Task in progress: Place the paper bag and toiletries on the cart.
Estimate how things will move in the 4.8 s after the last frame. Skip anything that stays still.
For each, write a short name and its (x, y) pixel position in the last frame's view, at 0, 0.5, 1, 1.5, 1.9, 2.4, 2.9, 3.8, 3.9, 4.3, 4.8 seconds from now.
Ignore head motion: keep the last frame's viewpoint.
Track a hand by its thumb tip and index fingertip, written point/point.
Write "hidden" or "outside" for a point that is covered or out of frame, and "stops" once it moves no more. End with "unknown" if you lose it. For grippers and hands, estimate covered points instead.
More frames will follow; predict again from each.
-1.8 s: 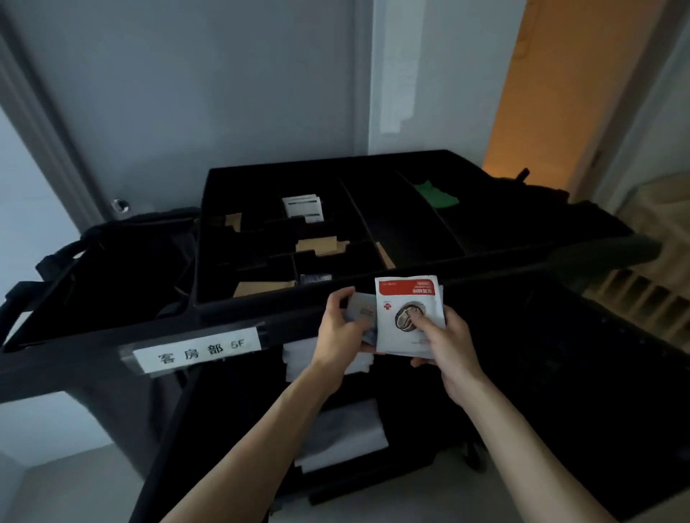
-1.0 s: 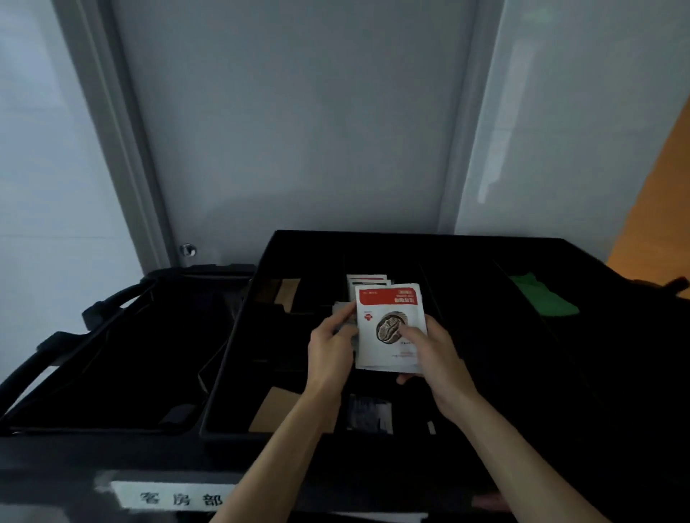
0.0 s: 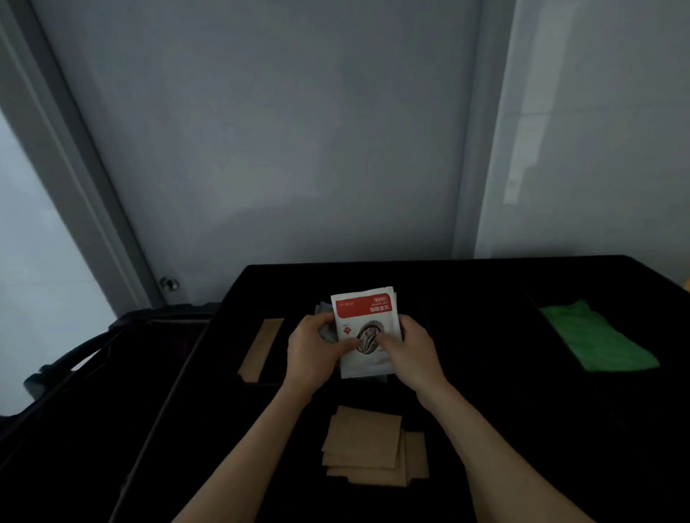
stack of red and white sachets: (367, 332) (366, 337) (363, 358) (357, 365) stops
bunch of small translucent toiletry packets: (326, 322) (319, 317) (311, 321) (349, 327) (351, 340) (347, 376) (340, 477) outside outside outside outside
left hand: (359, 339)/(345, 317) (334, 323)/(327, 305) (316, 323)/(318, 308) (353, 340)/(345, 314) (348, 340)/(352, 323) (347, 382)/(336, 333) (348, 479)/(341, 430) outside outside outside outside
right hand: (380, 334)/(374, 322) (378, 340)/(376, 333) (377, 349)/(372, 350) (351, 336)/(359, 307) (358, 338)/(358, 308) (351, 366)/(350, 350) (342, 455)/(337, 434) outside outside outside outside

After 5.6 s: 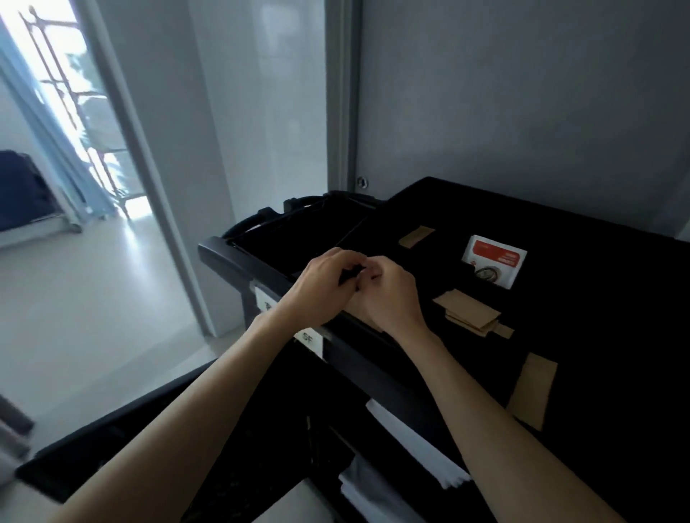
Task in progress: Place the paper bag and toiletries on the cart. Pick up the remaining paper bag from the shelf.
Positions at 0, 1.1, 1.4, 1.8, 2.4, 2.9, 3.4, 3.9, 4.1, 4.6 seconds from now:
left hand: (353, 278)/(368, 262) outside outside outside outside outside (2, 127)/(6, 126) (36, 114)/(40, 113) (53, 113)/(56, 113) (96, 105)/(98, 105)
right hand: (366, 274)/(360, 265) outside outside outside outside (3, 136)/(1, 134) (31, 130)/(29, 129) (58, 117)/(57, 116) (74, 116)/(72, 115) (113, 108)/(112, 107)

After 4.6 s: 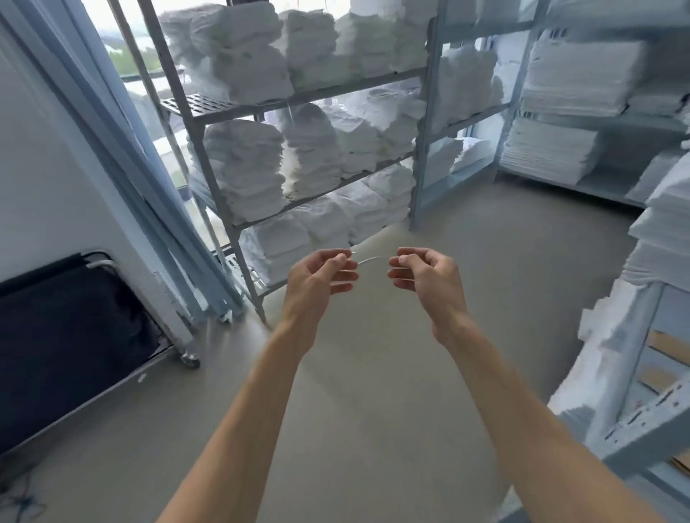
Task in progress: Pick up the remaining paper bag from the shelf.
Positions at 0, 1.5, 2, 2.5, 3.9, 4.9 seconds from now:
stack of long narrow brown paper bags: (671, 346) (671, 346) (671, 346) (671, 346) (683, 323) (585, 233)
stack of square brown paper bags: (659, 380) (659, 380) (659, 380) (659, 380) (675, 346) (529, 250)
left hand: (340, 258)/(352, 257) (596, 200)/(601, 205) (667, 250)/(668, 256) (674, 298)/(680, 304) (666, 316)/(673, 323) (566, 234)/(571, 238)
right hand: (404, 258)/(397, 254) (623, 210)/(615, 209) (681, 269)/(676, 272) (671, 320)/(670, 318) (661, 336)/(674, 358) (531, 248)/(532, 251)

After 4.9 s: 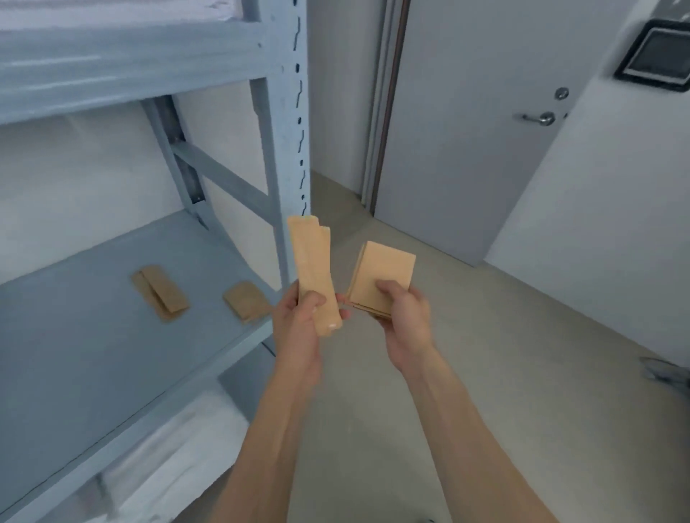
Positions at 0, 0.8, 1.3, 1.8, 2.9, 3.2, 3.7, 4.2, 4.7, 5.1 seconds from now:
stack of long narrow brown paper bags: (315, 274) (453, 195) (412, 131) (398, 105) (316, 43) (302, 47) (275, 22) (261, 20) (249, 13) (236, 2)
stack of square brown paper bags: (382, 278) (505, 203) (459, 137) (432, 105) (340, 48) (325, 48) (292, 26) (277, 23) (265, 18) (251, 8)
left hand: (322, 301)/(325, 285) (468, 204)/(462, 193) (417, 142)/(418, 126) (403, 110)/(401, 101) (320, 41)/(316, 40) (306, 45)/(303, 43) (278, 21)/(275, 18) (263, 20)/(261, 17) (251, 13)/(248, 9) (239, 1)/outside
right hand: (375, 285)/(378, 277) (503, 206)/(501, 205) (456, 140)/(457, 140) (430, 107)/(430, 107) (338, 48)/(337, 48) (325, 49)/(323, 49) (292, 26)/(291, 26) (276, 24)/(275, 26) (264, 18)/(264, 19) (250, 8)/(249, 8)

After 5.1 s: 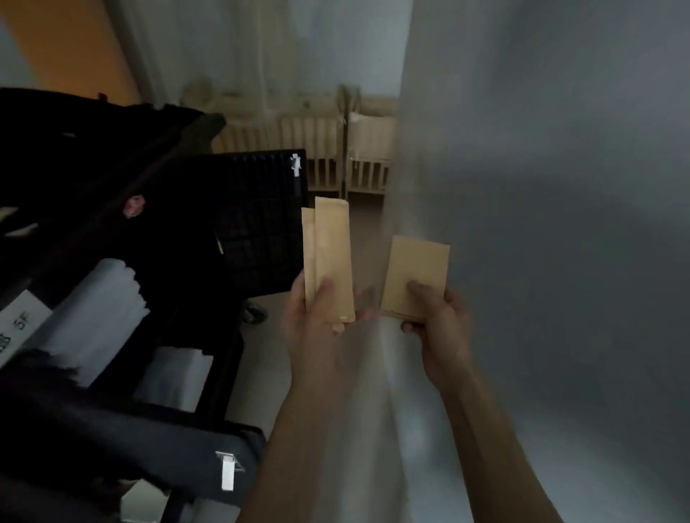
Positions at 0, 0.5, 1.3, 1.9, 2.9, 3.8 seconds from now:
stack of long narrow brown paper bags: (329, 262) (286, 210) (177, 176) (141, 160) outside outside
stack of square brown paper bags: (416, 278) (346, 228) (227, 175) (164, 147) outside outside
left hand: (329, 279)/(329, 259) (291, 218)/(287, 209) (188, 182)/(176, 174) (157, 163)/(146, 164) outside outside
right hand: (409, 286)/(407, 277) (344, 222)/(339, 219) (222, 169)/(219, 170) (164, 145)/(156, 148) outside outside

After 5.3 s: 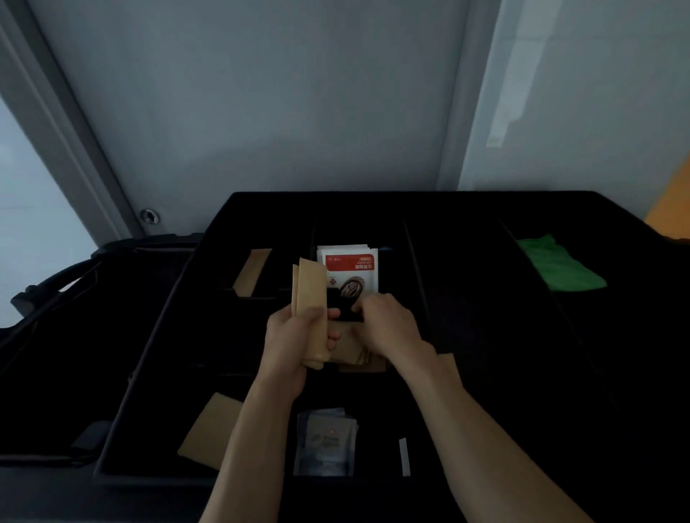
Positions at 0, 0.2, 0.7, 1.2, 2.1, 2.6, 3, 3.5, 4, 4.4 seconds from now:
stack of long narrow brown paper bags: (310, 312) (308, 311) (322, 306) (339, 315) (504, 360) (475, 406) (467, 434) (466, 437) (474, 430) (474, 430)
left hand: (321, 308)/(325, 305) (316, 307)/(320, 301) (319, 309)/(341, 306) (331, 318)/(350, 311) (504, 352)/(499, 312) (468, 358)/(478, 353) (482, 370)/(469, 363) (471, 371)/(465, 367) (461, 391)/(472, 372) outside/(224, 496)
right hand: (354, 320)/(354, 306) (334, 346)/(336, 314) (338, 355)/(335, 323) (363, 264)/(351, 303) (501, 315)/(490, 311) (475, 352)/(462, 363) (484, 386)/(470, 395) (480, 384)/(469, 394) (473, 343)/(458, 335) (233, 470)/(207, 465)

